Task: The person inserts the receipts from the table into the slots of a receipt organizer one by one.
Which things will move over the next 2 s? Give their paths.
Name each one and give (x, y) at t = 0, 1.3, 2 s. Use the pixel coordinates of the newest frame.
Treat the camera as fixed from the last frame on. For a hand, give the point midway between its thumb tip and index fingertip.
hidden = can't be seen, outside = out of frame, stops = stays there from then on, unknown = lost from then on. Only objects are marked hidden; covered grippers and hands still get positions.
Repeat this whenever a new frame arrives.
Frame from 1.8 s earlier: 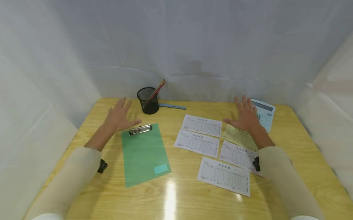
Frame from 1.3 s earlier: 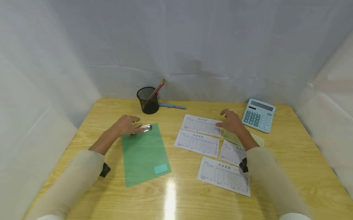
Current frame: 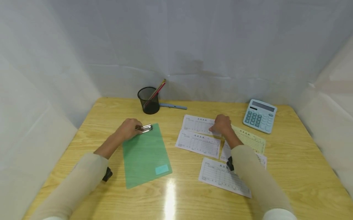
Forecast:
green clipboard with metal clip: (146, 155) (147, 157) (153, 161)
white paper receipt: (202, 126) (202, 122) (191, 124)
left hand: (139, 130) (141, 132) (146, 136)
right hand: (207, 126) (210, 119) (198, 120)

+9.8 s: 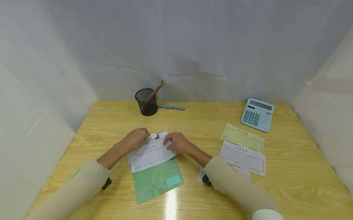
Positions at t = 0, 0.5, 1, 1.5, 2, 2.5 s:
right hand: (162, 145) (160, 143) (160, 142) (159, 139) (160, 137) (162, 137)

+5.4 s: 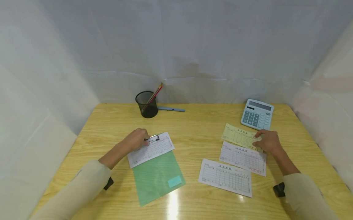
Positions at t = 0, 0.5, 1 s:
yellow paper receipt: (243, 138) (242, 137) (241, 130)
right hand: (247, 140) (246, 137) (245, 127)

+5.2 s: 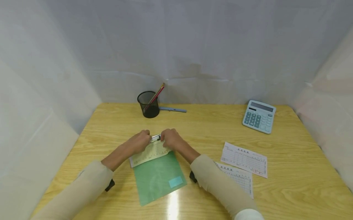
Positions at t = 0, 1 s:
right hand: (160, 142) (169, 140)

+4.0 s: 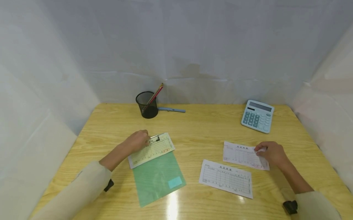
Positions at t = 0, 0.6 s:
pale pinkish-white paper receipt: (246, 155) (243, 149)
right hand: (249, 151) (245, 144)

